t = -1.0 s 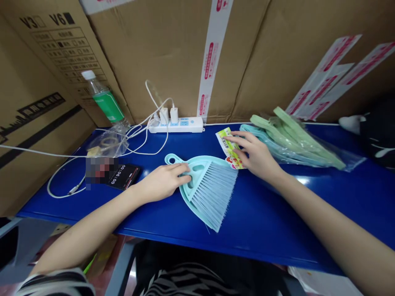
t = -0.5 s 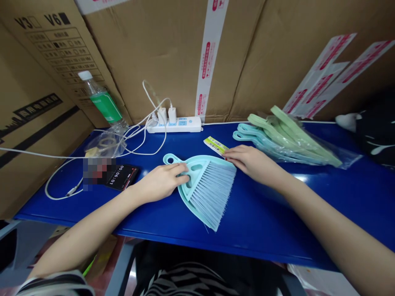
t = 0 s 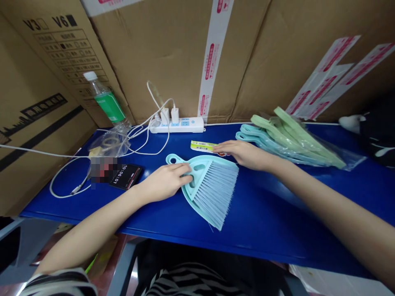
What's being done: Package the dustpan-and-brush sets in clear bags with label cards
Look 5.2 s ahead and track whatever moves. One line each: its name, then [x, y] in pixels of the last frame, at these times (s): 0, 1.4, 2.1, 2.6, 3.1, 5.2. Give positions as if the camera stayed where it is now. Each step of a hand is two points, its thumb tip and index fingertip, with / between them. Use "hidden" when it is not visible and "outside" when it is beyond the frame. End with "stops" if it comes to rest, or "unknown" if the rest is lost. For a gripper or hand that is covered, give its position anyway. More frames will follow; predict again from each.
yellow label card: [206, 147] [181, 143] stops
light blue hand brush: [210, 186] [211, 192] [208, 199] [216, 200] [225, 184] [236, 178]
light blue dustpan: [199, 173] [195, 193] [189, 205] [199, 200] [220, 165] [221, 129]
left hand: [182, 178]/[188, 181] [186, 174]/[188, 175] [191, 180]/[189, 176] [191, 181]/[197, 185] [189, 179]/[195, 169] [188, 173]/[197, 170]
right hand: [228, 153]/[207, 155] [205, 163]/[199, 167] [208, 170]/[202, 168] [212, 170]/[209, 174] [202, 197]/[214, 201] unknown

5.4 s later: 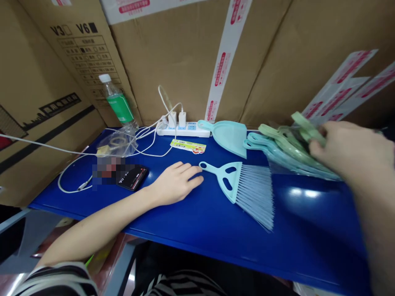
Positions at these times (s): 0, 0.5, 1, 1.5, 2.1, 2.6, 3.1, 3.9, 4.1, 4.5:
light green dustpan: [310, 132] [214, 157] [207, 172] [209, 176] [215, 178] [216, 175] [214, 169] [213, 164] [213, 162] [214, 161]
green brush with grey bristles: [315, 136] [220, 163] [215, 174] [215, 176] [220, 180] [217, 177] [214, 171] [213, 166] [212, 164] [214, 163]
clear plastic bag: [321, 141] [223, 160] [212, 183] [216, 181] [222, 182] [226, 181] [224, 175] [221, 170] [220, 168] [213, 166]
yellow label card: hidden [221, 154] [213, 163] [222, 171] [229, 175] [232, 174] [228, 171] [226, 168] stops
left hand: [193, 181]/[200, 179] [201, 194]/[202, 187] [194, 191]/[199, 174] [187, 190]/[195, 175] [187, 188]/[198, 176] [191, 177]/[203, 165] [190, 176]/[207, 166] [188, 174]/[208, 177] [184, 168]/[203, 172] [182, 157]/[187, 158]
right hand: [307, 135]/[312, 141] [222, 181]/[217, 187] [216, 193]/[211, 182] [236, 171]/[225, 167] [233, 162]/[231, 161] [230, 162]/[220, 158] [226, 160]/[221, 157] [231, 154]/[229, 153] [233, 155]/[229, 152] [232, 153]/[234, 154]

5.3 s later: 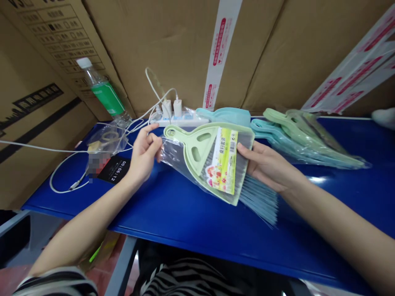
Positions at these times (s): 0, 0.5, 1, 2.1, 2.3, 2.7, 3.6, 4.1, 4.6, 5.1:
light green dustpan: [210, 155] [214, 163] [215, 173] [200, 159] [197, 156] [194, 199] [186, 191] [196, 167] [217, 131] [241, 123]
green brush with grey bristles: [210, 156] [214, 161] [213, 168] [201, 158] [198, 154] [212, 188] [213, 187] [218, 179] [255, 165] [245, 168]
clear plastic bag: [196, 160] [132, 130] [100, 140] stops
yellow label card: [223, 160] [230, 162] [227, 168] [214, 159] [215, 161] [224, 132] [190, 137] stops
left hand: [167, 138]/[159, 127] [94, 127]/[95, 117] [78, 142]/[80, 142] [174, 162]/[176, 155] [170, 160]/[172, 153] [179, 179]/[183, 175] [183, 182]/[184, 175] [185, 180]/[188, 172] [181, 137]/[184, 126] [207, 114]/[216, 110]
right hand: [230, 145]/[227, 144] [230, 146]/[227, 144] [226, 154]/[227, 146] [215, 186]/[202, 177] [234, 176]/[205, 176] [234, 129]/[213, 126] [200, 172]/[199, 177] [206, 198]/[212, 204] [243, 179]/[248, 187] [223, 180]/[232, 180]

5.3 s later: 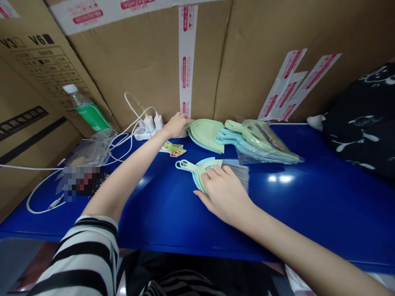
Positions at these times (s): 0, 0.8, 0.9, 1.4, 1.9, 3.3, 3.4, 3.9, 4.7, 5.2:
light green dustpan: [207, 133] [199, 133] stops
green brush with grey bristles: [214, 171] [209, 169] [207, 168] [214, 180] [227, 189] [226, 213] stops
light green dustpan: [253, 136] [253, 136] [253, 136] [253, 136] [250, 134] [240, 126] [225, 134] [193, 172] [192, 176] [193, 176]
green brush with grey bristles: [259, 134] [259, 134] [259, 134] [259, 134] [256, 132] [246, 122] [230, 130] [195, 169] [193, 174] [194, 174]
clear plastic bag: [267, 139] [267, 139] [267, 139] [267, 139] [258, 133] [246, 121] [236, 130] [198, 183] [203, 182] [199, 184]
yellow label card: hidden hidden hidden hidden hidden hidden [222, 128] [190, 156] [196, 166] [196, 166]
left hand: [186, 127]/[193, 124] [180, 175]/[185, 168] [180, 174]/[185, 168] [182, 176]/[189, 171] [190, 183]/[197, 177] [166, 179]/[175, 175] [165, 180]/[174, 167] [170, 189]/[176, 174] [163, 187]/[168, 187] [168, 188]/[169, 185]
right hand: [195, 189]/[203, 183] [198, 188]/[203, 185] [196, 187]/[202, 184] [206, 172]/[211, 174] [249, 138]/[253, 141] [237, 141]/[239, 146] [221, 154]/[221, 161] [203, 173]/[204, 173] [240, 172]/[232, 170] [211, 169]/[215, 170]

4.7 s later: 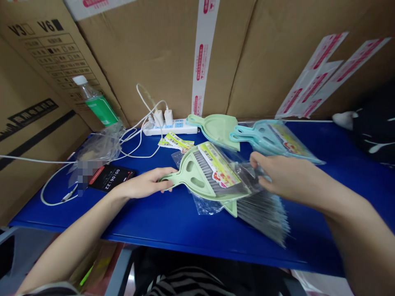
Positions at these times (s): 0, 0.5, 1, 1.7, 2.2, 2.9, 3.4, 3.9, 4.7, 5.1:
light green dustpan: [207, 174] [207, 174] [201, 183] [200, 186] [200, 175] [204, 168] [204, 168] [200, 173] [207, 155] [213, 132]
green brush with grey bristles: [209, 172] [209, 172] [206, 180] [204, 183] [203, 172] [208, 167] [208, 166] [206, 172] [224, 167] [241, 159]
clear plastic bag: [219, 181] [217, 183] [215, 189] [212, 192] [213, 182] [211, 173] [92, 142] [98, 150] stops
yellow label card: [218, 164] [219, 164] [245, 152] [185, 143] stops
left hand: [178, 185]/[182, 184] [183, 186]/[182, 183] [177, 186]/[178, 184] [178, 186]/[174, 183] [175, 175]/[172, 172] [173, 186]/[190, 183] [77, 160]/[94, 157] [126, 166]/[131, 149] [197, 172]/[192, 159] [187, 146]/[187, 138]
right hand: [260, 171]/[252, 169] [228, 168]/[232, 168] [247, 148]/[249, 151] [192, 135]/[188, 134] [220, 158]/[211, 149] [224, 165]/[214, 142] [225, 167]/[214, 141] [222, 170]/[211, 146] [209, 185]/[217, 188] [231, 174]/[234, 180]

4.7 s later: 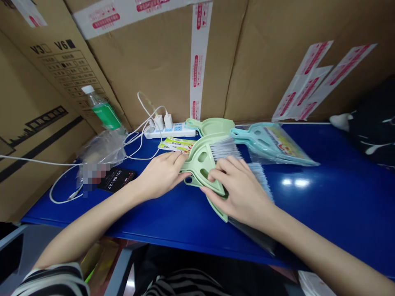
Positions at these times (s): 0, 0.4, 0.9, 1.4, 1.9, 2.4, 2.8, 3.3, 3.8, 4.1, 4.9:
light green dustpan: [201, 156] [207, 135] [212, 130] [219, 129] stops
green brush with grey bristles: [215, 167] [230, 160] [231, 174] [230, 174] [229, 177] [231, 177] [233, 176] [250, 188] [258, 189] stops
bagged blue dustpan-and-brush set: [273, 142] [273, 142] [273, 142] [273, 142] [273, 142] [273, 142] [273, 142] [272, 138] [267, 130] [264, 125] [197, 169]
left hand: [191, 172]/[188, 160] [183, 148]/[184, 141] [191, 122]/[194, 122] [201, 121]/[206, 121] [201, 129]/[208, 126] [199, 180]/[206, 174] [198, 178]/[210, 175] [200, 179]/[214, 177] [208, 181]/[219, 177] [210, 192]/[218, 164] [164, 185]/[176, 157]
right hand: [202, 184]/[210, 187] [221, 173]/[226, 179] [221, 186]/[226, 196] [209, 200]/[220, 194] [208, 212]/[222, 196] [224, 196]/[232, 202] [223, 193]/[228, 191] [261, 145]/[261, 142] unknown

